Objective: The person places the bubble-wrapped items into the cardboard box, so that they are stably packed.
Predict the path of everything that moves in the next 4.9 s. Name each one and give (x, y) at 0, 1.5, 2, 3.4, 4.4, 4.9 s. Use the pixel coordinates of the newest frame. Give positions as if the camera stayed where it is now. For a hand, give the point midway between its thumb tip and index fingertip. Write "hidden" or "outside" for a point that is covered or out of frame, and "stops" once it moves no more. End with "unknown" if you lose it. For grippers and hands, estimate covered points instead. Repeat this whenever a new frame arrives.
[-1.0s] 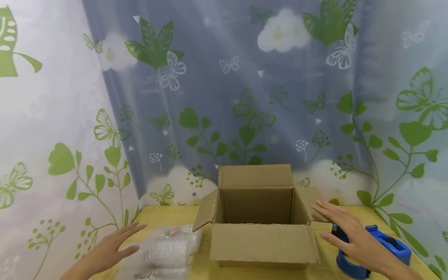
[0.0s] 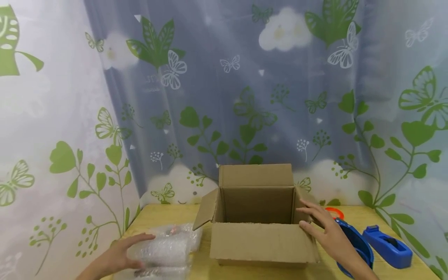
thick white bubble-wrapped cylinder: (158, 252) (149, 227) (177, 209) (265, 204) (270, 219) (270, 223)
left hand: (155, 244) (148, 224) (173, 207) (252, 199) (258, 215) (255, 217)

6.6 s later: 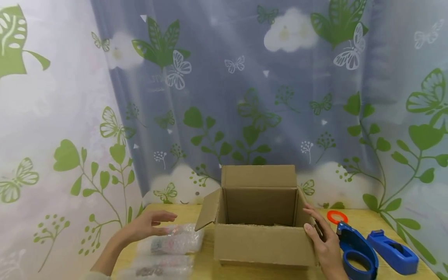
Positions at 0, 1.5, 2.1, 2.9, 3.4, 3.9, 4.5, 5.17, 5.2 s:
bubble-wrapped pink item with dark end: (169, 245) (165, 237) (161, 221) (172, 202) (202, 189) (232, 187) (263, 199) (272, 207) (271, 207)
left hand: (178, 218) (168, 231) (165, 214) (176, 196) (199, 189) (227, 185) (256, 195) (264, 202) (264, 203)

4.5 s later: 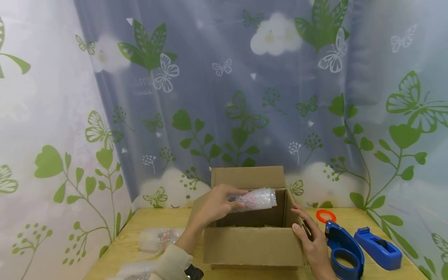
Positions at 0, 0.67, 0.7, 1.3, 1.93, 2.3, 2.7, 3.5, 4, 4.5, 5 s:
bubble-wrapped pink item with dark end: (252, 200) (261, 208) (260, 208) (258, 215) (256, 224) stops
left hand: (245, 196) (253, 204) (253, 204) (251, 212) (250, 205) (250, 202) (246, 190) (193, 197) (179, 212) (171, 230) (171, 233)

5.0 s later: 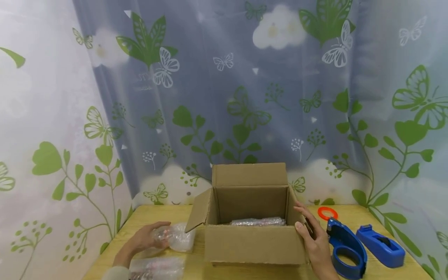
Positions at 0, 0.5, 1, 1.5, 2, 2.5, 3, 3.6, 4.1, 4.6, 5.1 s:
wide bubble-wrapped orange item: (169, 236) (170, 236) (168, 225) (168, 210) (164, 197) (179, 188) (206, 183) (241, 194) (254, 199) (254, 206) (253, 215)
left hand: (172, 230) (173, 230) (170, 220) (168, 206) (163, 193) (176, 184) (201, 181) (233, 188) (247, 194) (248, 199) (248, 209)

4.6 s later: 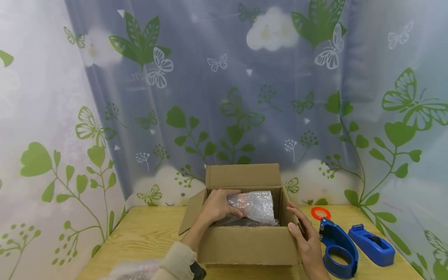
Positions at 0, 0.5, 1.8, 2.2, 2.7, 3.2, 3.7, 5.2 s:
wide bubble-wrapped orange item: (248, 207) (246, 215) (241, 218) stops
left hand: (242, 199) (242, 209) (241, 200) (227, 191) (185, 197) (161, 217) (140, 243) (129, 250)

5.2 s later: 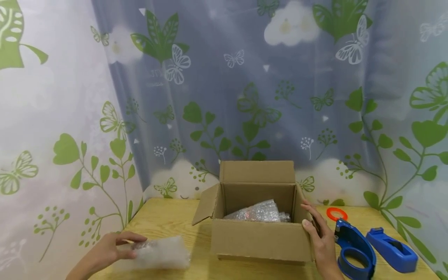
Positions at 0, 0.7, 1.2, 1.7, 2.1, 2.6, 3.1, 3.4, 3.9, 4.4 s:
long flat bubble-wrapped dark item: (151, 250) (171, 214) (206, 191) (245, 193) (264, 202) (266, 211) (251, 216) hidden hidden hidden
left hand: (146, 238) (160, 206) (195, 187) (234, 187) (252, 193) (256, 204) (253, 215) (254, 212) (232, 198) (189, 231)

